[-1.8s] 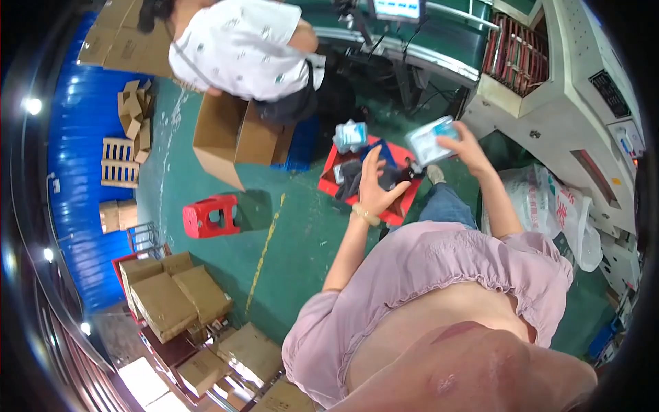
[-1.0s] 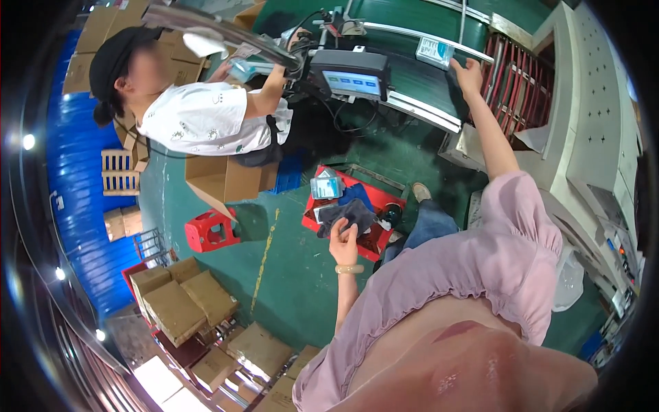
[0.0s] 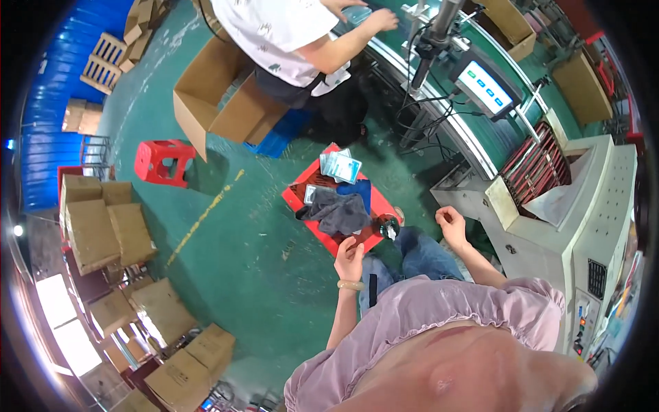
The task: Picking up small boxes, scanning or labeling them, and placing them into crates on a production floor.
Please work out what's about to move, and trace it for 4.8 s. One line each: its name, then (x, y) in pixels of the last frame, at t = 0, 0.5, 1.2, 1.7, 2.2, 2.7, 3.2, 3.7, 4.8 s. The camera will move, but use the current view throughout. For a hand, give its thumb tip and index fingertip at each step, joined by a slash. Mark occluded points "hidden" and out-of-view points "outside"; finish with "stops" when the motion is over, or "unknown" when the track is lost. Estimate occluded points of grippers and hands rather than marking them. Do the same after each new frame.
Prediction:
small clear plastic box with blue-white label: (343, 168) (343, 168) (343, 168) (343, 168) (347, 163) (336, 184) (340, 212) (358, 205) (381, 213)
small clear plastic box with blue-white label: hidden hidden hidden (510, 156) (510, 156) (510, 156) (504, 135) (504, 192) (505, 196)
left hand: (361, 245)/(353, 239) (354, 247)/(346, 241) (341, 264)/(333, 256) (343, 222)/(325, 203) (345, 179)/(334, 155) (315, 194)/(336, 185) (321, 220)/(340, 214) (337, 209)/(355, 203) (381, 232)/(362, 204)
right hand: (437, 215)/(437, 214) (417, 224)/(418, 223) (406, 239)/(405, 239) (405, 243)/(412, 230) (390, 241)/(394, 217) (443, 204)/(444, 195) (486, 140)/(505, 118) (503, 180)/(527, 175) (438, 221)/(443, 206)

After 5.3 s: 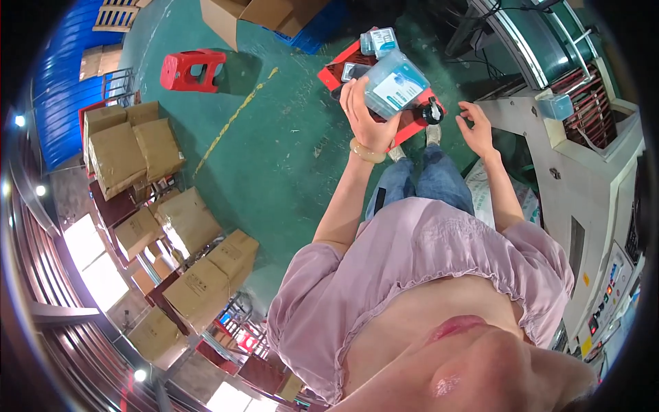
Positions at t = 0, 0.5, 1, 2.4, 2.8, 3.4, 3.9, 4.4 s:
small clear plastic box with blue-white label: (394, 84) (364, 88) (350, 92) (399, 106) (360, 128) (372, 131) (370, 133) (360, 145)
dark green spray bottle with white trigger: (430, 112) (430, 112) (430, 112) (430, 112) (430, 112) (413, 140) (405, 145) (437, 105)
left hand: (392, 106)/(362, 80) (370, 109)/(364, 86) (331, 97)/(376, 84) (404, 128)/(367, 90) (348, 137)/(352, 114) (387, 148)/(358, 117) (384, 148)/(358, 118) (375, 158)/(348, 133)
right hand: (459, 120)/(460, 104) (452, 114)/(453, 101) (444, 121)/(442, 111) (404, 134)/(422, 89) (455, 115)/(458, 96) (404, 144)/(402, 126) (398, 146)/(398, 132) (429, 100)/(445, 90)

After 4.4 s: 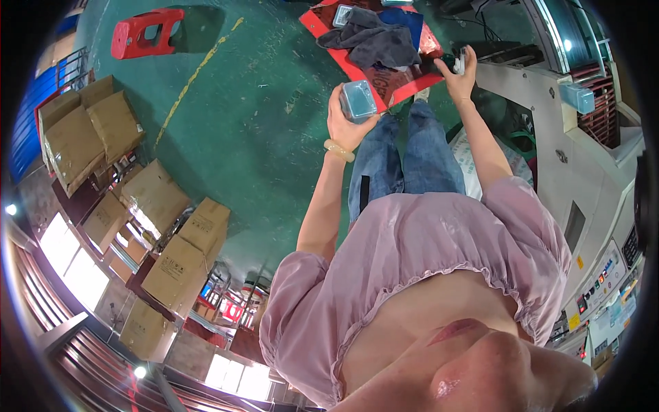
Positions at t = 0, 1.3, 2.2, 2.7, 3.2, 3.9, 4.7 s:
small clear plastic box with blue-white label: (358, 101) (370, 84) (388, 67) (580, 140) (586, 109) (582, 114) (582, 114)
small clear plastic box with blue-white label: (343, 16) (343, 16) (343, 16) (343, 16) (343, 16) (366, 23) (386, 47)
dark gray cloth: (373, 42) (352, 46) (363, 42) stops
dark green spray bottle with white trigger: (450, 64) (449, 64) (449, 64) (449, 64) (449, 64) (451, 66) (434, 90)
left hand: (376, 118)/(344, 87) (383, 100)/(357, 68) (369, 71)/(389, 52) (461, 91)/(463, 71) (364, 58)/(358, 51) (360, 30)/(367, 9) (389, 67)/(361, 42)
right hand: (441, 57)/(459, 49) (379, 71)/(380, 67) (408, 96)/(426, 51) (572, 145)/(594, 135) (579, 111)/(597, 109) (441, 75)/(452, 54) (417, 88)/(419, 65)

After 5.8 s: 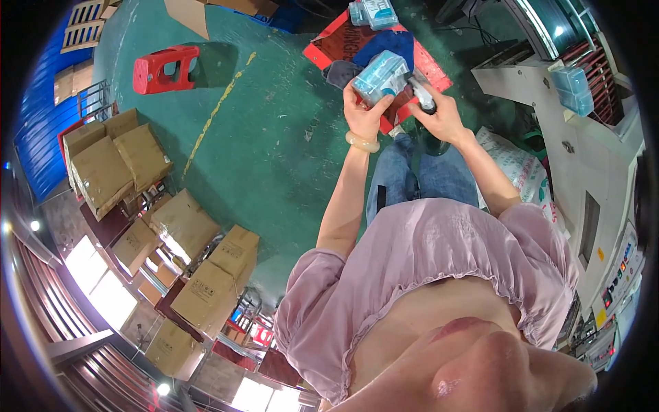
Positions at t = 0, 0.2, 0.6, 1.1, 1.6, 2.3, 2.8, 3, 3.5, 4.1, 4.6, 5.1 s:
small clear plastic box with blue-white label: (380, 78) (365, 87) (340, 112) (339, 107) (343, 104) (343, 102) (340, 105) (343, 106) (355, 102) (357, 103) (350, 116) (354, 115)
dark gray cloth: (341, 73) (341, 73) (341, 73) (332, 71) (341, 71) (334, 76) (343, 76) (362, 87) (353, 84) stops
dark green spray bottle with white trigger: (426, 110) (441, 80) (428, 75) (428, 75) (428, 75) (428, 75) (428, 75) (428, 75) (424, 85) (417, 97) (433, 72) (433, 72)
left hand: (391, 97)/(361, 78) (374, 102)/(346, 88) (354, 121)/(329, 116) (356, 119)/(334, 104) (359, 109)/(343, 103) (358, 107)/(336, 97) (355, 116)/(334, 105) (352, 116)/(336, 109) (366, 113)/(347, 103) (371, 116)/(350, 102) (362, 126)/(341, 116) (371, 127)/(351, 114)
right hand: (412, 105)/(417, 86) (431, 73)/(440, 62) (416, 105)/(430, 90) (353, 99)/(352, 92) (357, 92)/(356, 87) (359, 91)/(356, 84) (380, 97)/(378, 91) (411, 109)/(410, 97) (413, 87)/(417, 73) (402, 96)/(407, 81) (428, 88)/(455, 79) (370, 111)/(371, 104)

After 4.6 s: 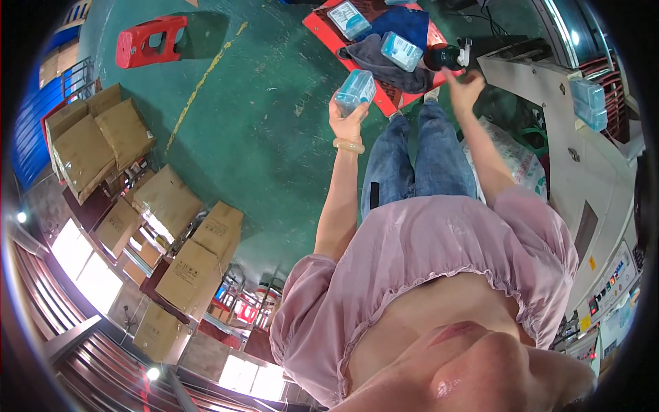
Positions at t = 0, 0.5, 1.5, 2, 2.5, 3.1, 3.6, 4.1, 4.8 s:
small clear plastic box with blue-white label: (355, 93) (360, 92) (370, 82) (466, 79) (589, 80) (591, 94) (587, 88) stops
small clear plastic box with blue-white label: (349, 20) (349, 20) (349, 20) (349, 20) (349, 20) (349, 20) (358, 7) (336, 63) (410, 85)
dark gray cloth: (381, 64) (372, 59) (379, 53) (399, 55) stops
dark green spray bottle with white trigger: (449, 58) (449, 58) (449, 58) (449, 58) (449, 58) (449, 58) (454, 60) (456, 54) (429, 115)
left hand: (367, 104)/(344, 91) (376, 106)/(355, 90) (380, 96)/(360, 81) (467, 94)/(446, 58) (487, 100)/(483, 81) (424, 71)/(417, 60) (381, 26)/(328, 33) (310, 87)/(347, 69) (401, 97)/(372, 70)
right hand: (440, 72)/(470, 67) (378, 89)/(379, 82) (399, 74)/(402, 69) (463, 100)/(474, 61) (576, 82)/(599, 76) (583, 98)/(606, 86) (447, 73)/(463, 47) (448, 54)/(457, 35) (408, 112)/(412, 97)

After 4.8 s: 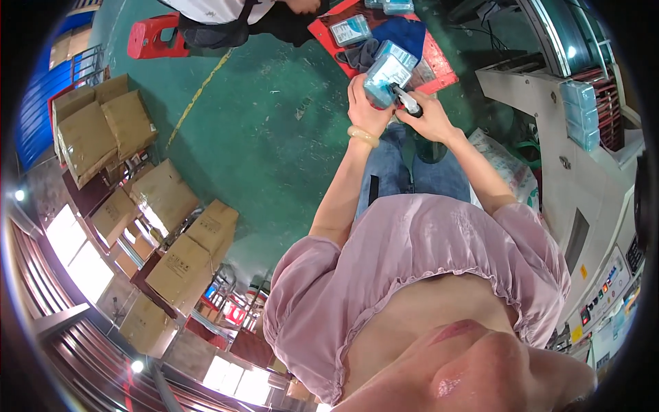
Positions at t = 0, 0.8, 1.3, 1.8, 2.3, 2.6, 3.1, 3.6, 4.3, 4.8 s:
small clear plastic box with blue-white label: (386, 78) (352, 100) (353, 109) (366, 101) (363, 101) (360, 101) (364, 98) (351, 91) (356, 94) (365, 91)
dark gray cloth: (360, 56) (360, 56) (345, 72) (357, 62) (358, 61) (354, 61) (369, 61) (367, 56) (348, 43) (359, 42)
dark green spray bottle with white trigger: (417, 117) (442, 75) stops
left hand: (392, 102)/(365, 75) (365, 118)/(333, 101) (372, 116)/(348, 96) (376, 119)/(357, 94) (375, 116)/(356, 92) (373, 116)/(354, 92) (375, 117)/(350, 92) (326, 100)/(362, 97) (371, 109)/(346, 84) (375, 109)/(357, 83)
right hand: (398, 115)/(403, 101) (430, 75)/(467, 64) (364, 113)/(364, 107) (374, 90)/(376, 88) (373, 92)/(377, 90) (372, 95)/(373, 93) (391, 79)/(394, 78) (389, 79)/(390, 76) (371, 96)/(370, 92) (375, 79)/(374, 78)

